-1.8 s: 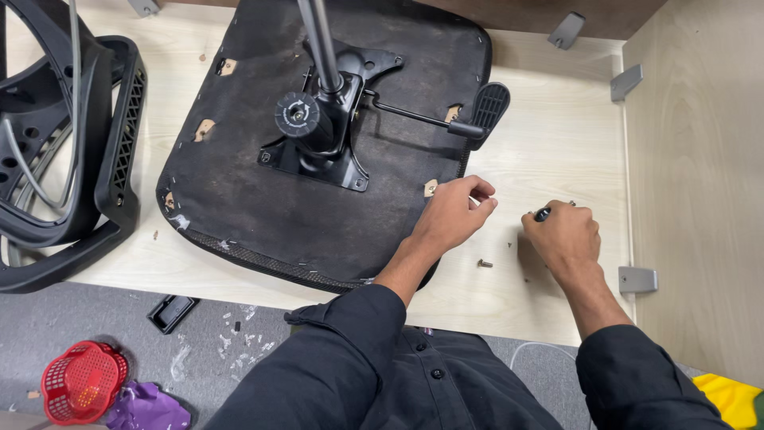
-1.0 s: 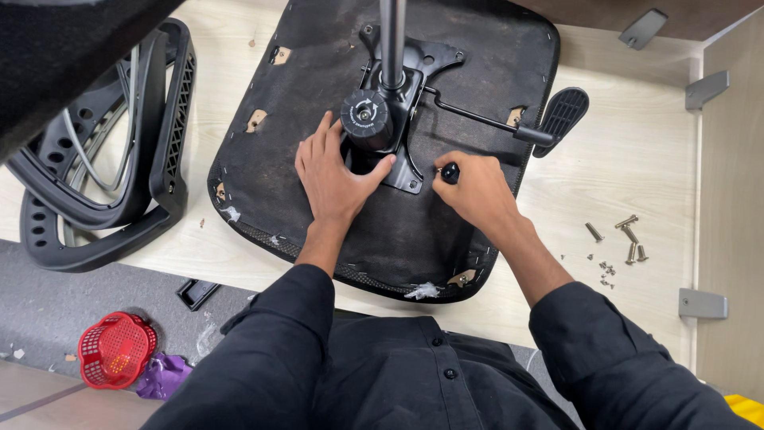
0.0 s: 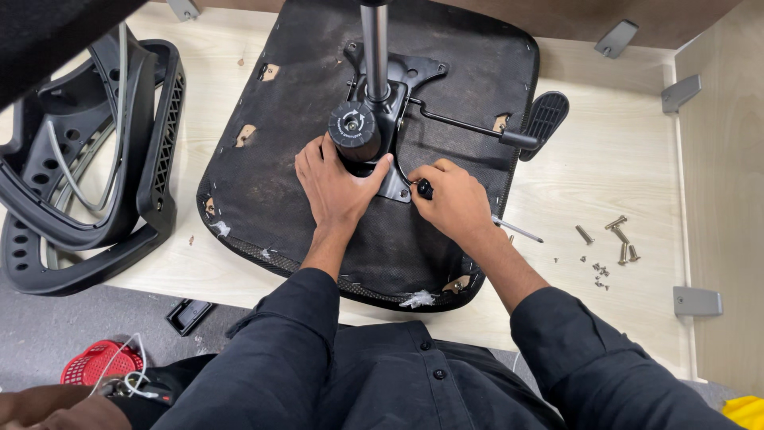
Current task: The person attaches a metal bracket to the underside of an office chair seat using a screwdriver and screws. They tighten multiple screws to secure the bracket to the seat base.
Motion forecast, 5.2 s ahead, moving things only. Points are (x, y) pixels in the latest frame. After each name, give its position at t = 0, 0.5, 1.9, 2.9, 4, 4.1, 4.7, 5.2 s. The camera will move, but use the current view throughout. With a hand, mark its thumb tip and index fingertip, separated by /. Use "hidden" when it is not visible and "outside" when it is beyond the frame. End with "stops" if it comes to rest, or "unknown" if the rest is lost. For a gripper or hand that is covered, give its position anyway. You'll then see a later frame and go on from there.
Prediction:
black-handled screwdriver: (460, 205) (462, 203) (460, 208) (432, 143) (405, 151) stops
silver screw: (409, 182) (409, 191) (403, 194) stops
left hand: (387, 158)/(335, 133) (386, 161)/(338, 133) (405, 206)/(398, 184) (409, 199)/(404, 189) (412, 200)/(399, 191) stops
right hand: (412, 189)/(413, 180) (414, 190)/(415, 181) (406, 196)/(415, 191) (436, 73)/(439, 87) (406, 106)/(397, 91) (417, 108)/(389, 94) (406, 105)/(403, 85) (427, 103)/(398, 92)

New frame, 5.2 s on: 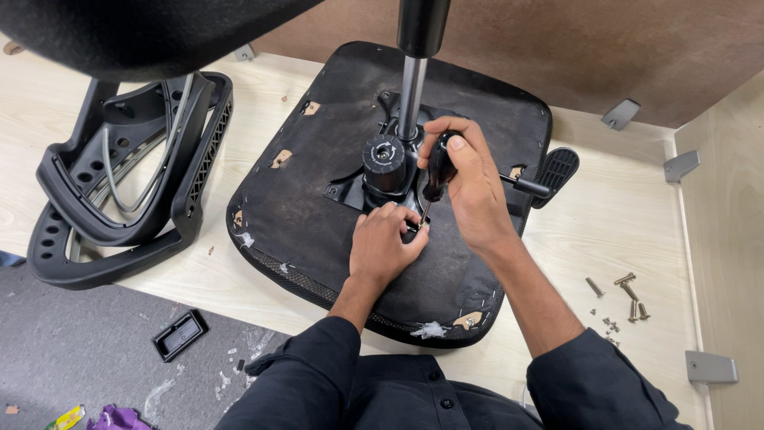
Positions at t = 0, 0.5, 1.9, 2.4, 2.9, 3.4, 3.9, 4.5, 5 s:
right hand: (454, 140)/(431, 130) (452, 147)/(432, 133) (457, 142)/(435, 133) (456, 140)/(437, 131) (452, 141)/(434, 132) (450, 139)/(436, 132) (439, 142)/(432, 135) (446, 136)/(435, 133) (450, 135)/(430, 132)

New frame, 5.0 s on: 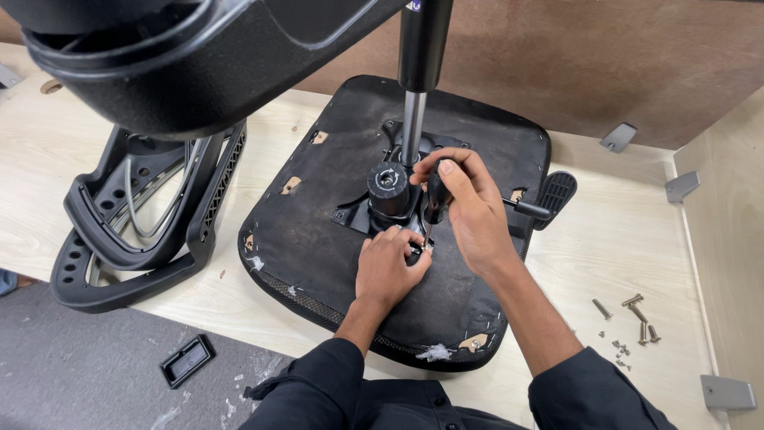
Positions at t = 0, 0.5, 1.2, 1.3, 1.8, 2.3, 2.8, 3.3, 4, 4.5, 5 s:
left hand: (428, 255)/(419, 247) (428, 254)/(419, 247) (427, 254)/(419, 246) (428, 254)/(420, 246) (428, 254)/(420, 246) (428, 254)/(420, 246) (429, 253)/(421, 244) (433, 238)/(422, 231) stops
right hand: (447, 164)/(429, 162) (439, 167)/(436, 160) (454, 167)/(428, 160) (448, 167)/(429, 163) (448, 169)/(429, 162) (450, 168)/(429, 162) (455, 171)/(430, 154) (447, 173)/(428, 157) (440, 183)/(433, 161) stops

